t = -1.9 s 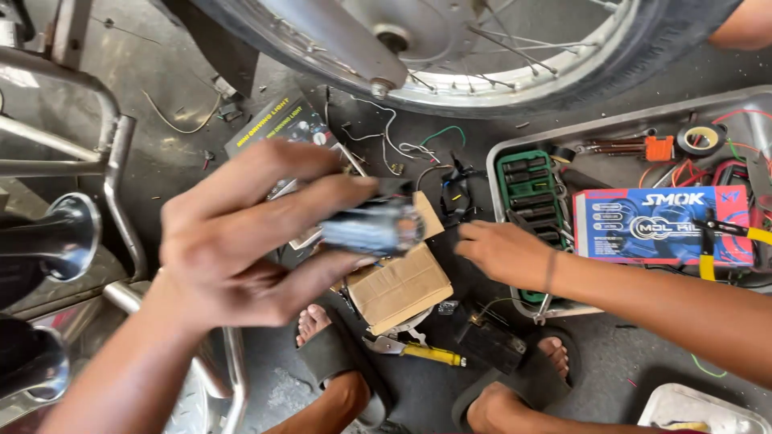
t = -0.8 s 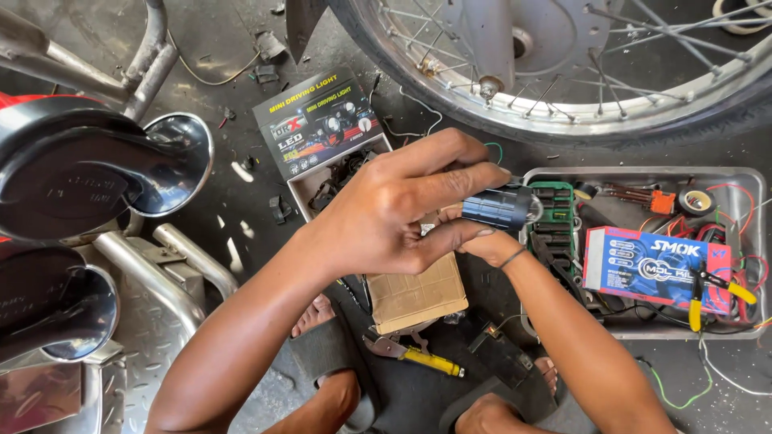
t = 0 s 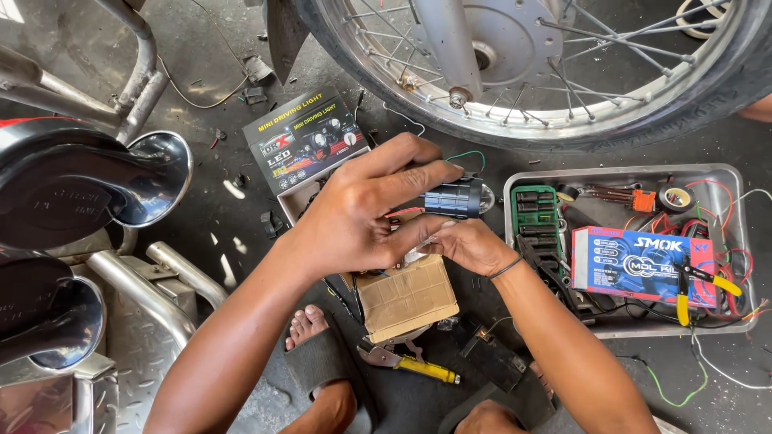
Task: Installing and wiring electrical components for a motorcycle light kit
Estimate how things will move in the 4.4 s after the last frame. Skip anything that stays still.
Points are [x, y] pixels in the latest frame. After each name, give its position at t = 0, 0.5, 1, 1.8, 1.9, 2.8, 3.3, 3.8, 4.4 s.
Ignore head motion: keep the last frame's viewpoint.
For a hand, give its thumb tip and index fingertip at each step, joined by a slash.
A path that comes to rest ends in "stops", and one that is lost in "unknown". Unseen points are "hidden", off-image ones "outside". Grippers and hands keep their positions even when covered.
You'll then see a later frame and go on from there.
black mini LED driving light: [458, 199] [451, 196] [448, 195] [440, 194] [442, 195] [477, 202] [467, 205] [444, 199] [410, 196]
small clear bag of screws: [417, 253] [424, 249] [428, 247] [418, 247] [420, 246] [494, 270] [483, 266] [459, 264] [413, 260]
left hand: [446, 215]/[458, 169] [445, 216]/[455, 167] [441, 213]/[449, 165] [433, 212]/[442, 167] [435, 212]/[444, 167] [471, 219]/[480, 177] [462, 221]/[471, 180] [437, 213]/[446, 171] [406, 213]/[407, 173]
right hand: [434, 233]/[417, 232] [432, 227]/[425, 232] [434, 221]/[429, 224] [436, 221]/[433, 225] [441, 221]/[436, 229] [491, 261]/[484, 259] [481, 256]/[474, 256] [433, 250]/[419, 245] [393, 251]/[390, 251]

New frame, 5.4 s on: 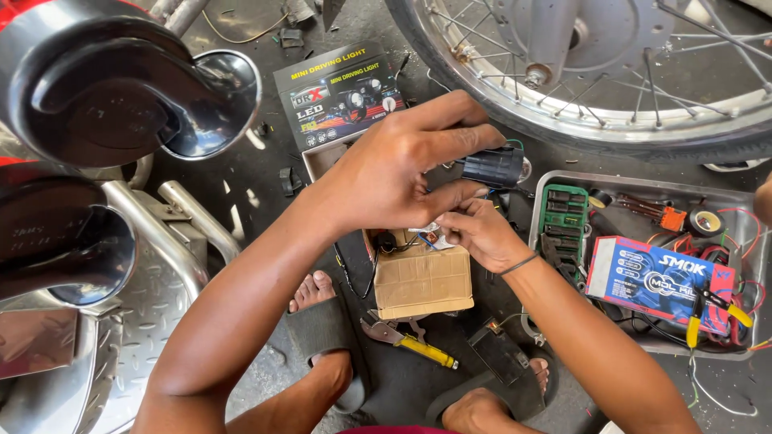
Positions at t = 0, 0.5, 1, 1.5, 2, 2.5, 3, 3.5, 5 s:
black mini LED driving light: [496, 166] [525, 169] [532, 172] [526, 170] [522, 171] [519, 173] [522, 171] [515, 166] [532, 261]
small clear bag of screws: [432, 233] [504, 242] [528, 247] [514, 249] [518, 247] [548, 249] [574, 259] [583, 259] [652, 309]
left hand: [477, 179]/[502, 138] [510, 182]/[533, 141] [517, 184]/[539, 142] [510, 183]/[534, 140] [506, 186]/[529, 142] [506, 191]/[523, 146] [516, 197]/[524, 149] [509, 188]/[509, 156] [517, 274]/[528, 251]
right hand: [437, 218]/[441, 219] [480, 227]/[483, 226] [486, 232]/[492, 232] [481, 236]/[488, 234] [482, 235]/[489, 232] [486, 233]/[490, 224] [494, 226]/[475, 214] [498, 216]/[486, 213] [589, 294]/[589, 280]

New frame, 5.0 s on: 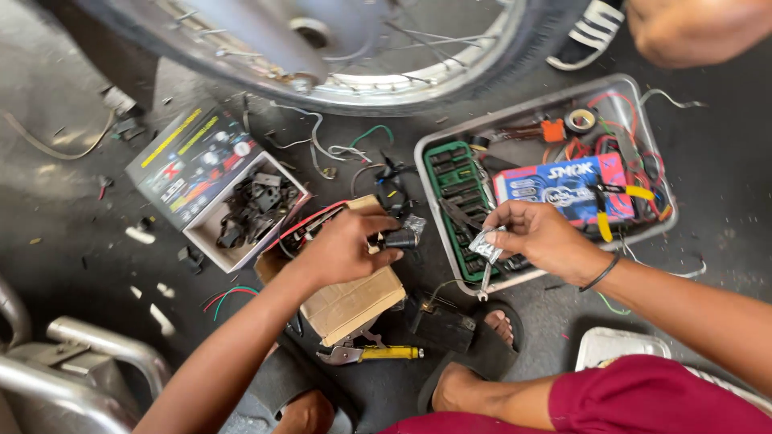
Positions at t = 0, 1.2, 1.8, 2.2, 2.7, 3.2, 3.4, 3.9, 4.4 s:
black mini LED driving light: [401, 239] hidden hidden hidden hidden hidden hidden [437, 232] [437, 232]
small clear bag of screws: [487, 245] [473, 265] [478, 265] [487, 244] [478, 266] [477, 280] [489, 271] [498, 264] [480, 262]
left hand: [396, 256]/[400, 230] [422, 244]/[426, 225] [456, 243]/[460, 233] [481, 253]/[485, 252] [487, 260]/[484, 257] [482, 275]/[485, 278] [493, 267]/[498, 266] [463, 283]/[467, 278] [476, 237]/[501, 249]
right hand: [487, 238]/[485, 224] [488, 272]/[488, 260] [489, 273]/[493, 263] [497, 256]/[500, 245] [489, 269]/[485, 265] [484, 267]/[476, 268] [494, 251]/[486, 255] [507, 255]/[499, 252] [487, 275]/[486, 256]

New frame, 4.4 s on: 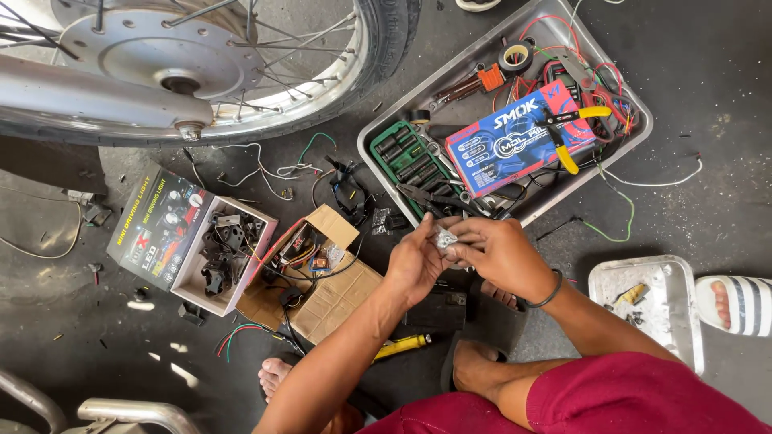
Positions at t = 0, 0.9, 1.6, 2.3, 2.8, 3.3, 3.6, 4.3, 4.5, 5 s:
small clear bag of screws: [444, 239] [516, 258] stops
small silver screws: hidden hidden [412, 247] hidden hidden hidden hidden hidden hidden [463, 114]
left hand: [432, 215]/[463, 220] [409, 245]/[405, 247] [394, 225]/[429, 228] [404, 236]/[411, 229] [364, 200]/[365, 204] [376, 220]/[382, 226] [337, 199]/[336, 207] [452, 123]/[459, 123] [436, 133]/[435, 129] [402, 245]/[399, 216]
right hand: [450, 251]/[446, 232] [523, 259]/[525, 257] [421, 255]/[423, 253] [459, 252]/[464, 246] [527, 271]/[528, 268] [544, 250]/[547, 247] [522, 235]/[518, 224] [500, 146]/[498, 146] [509, 166]/[507, 160] [440, 226]/[435, 219]

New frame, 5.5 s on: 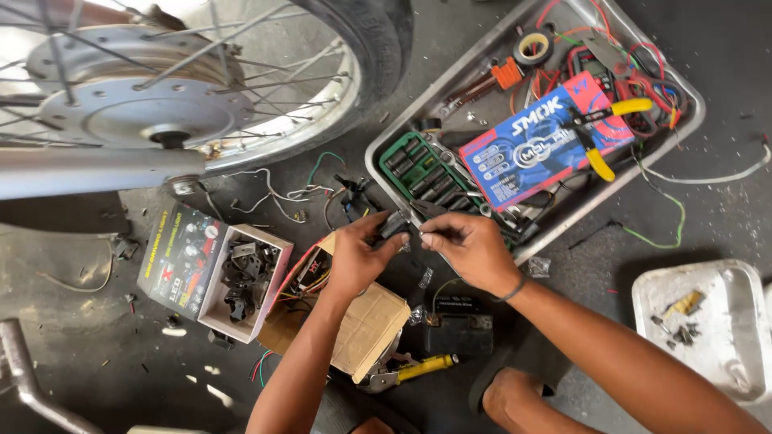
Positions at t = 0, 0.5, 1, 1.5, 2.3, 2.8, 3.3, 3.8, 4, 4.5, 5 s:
black mini LED driving light: [396, 224] [386, 211] [339, 200] [343, 209] [337, 199] [336, 201] [332, 206] [333, 213] stops
left hand: [409, 238]/[393, 214] [404, 227]/[388, 201] [361, 208]/[342, 188] [365, 219]/[347, 197] [359, 207]/[338, 183] [363, 210]/[338, 184] [357, 212]/[325, 187] [355, 216]/[322, 195] stops
right hand: [428, 239]/[422, 227] [410, 228]/[408, 219] [417, 246]/[413, 242] [414, 240]/[417, 242] [361, 215]/[355, 203] [358, 212]/[357, 199] [360, 213]/[359, 201] [356, 216]/[358, 210] stops

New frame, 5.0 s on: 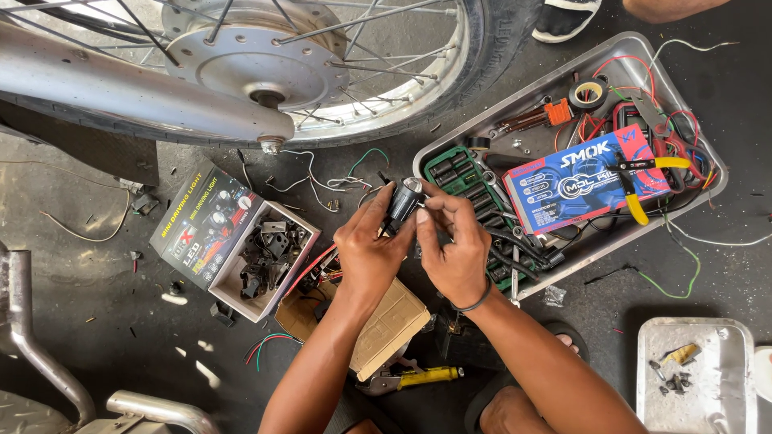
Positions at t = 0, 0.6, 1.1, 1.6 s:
black mini LED driving light: [403, 203] [390, 195] [437, 226] [444, 229]
left hand: [416, 211]/[394, 185] [404, 208]/[380, 186] [449, 244]/[440, 224] [444, 242]/[449, 226]
right hand: [424, 212]/[429, 206] [479, 232]/[486, 236] [564, 243]/[566, 239] [562, 242]/[572, 225]

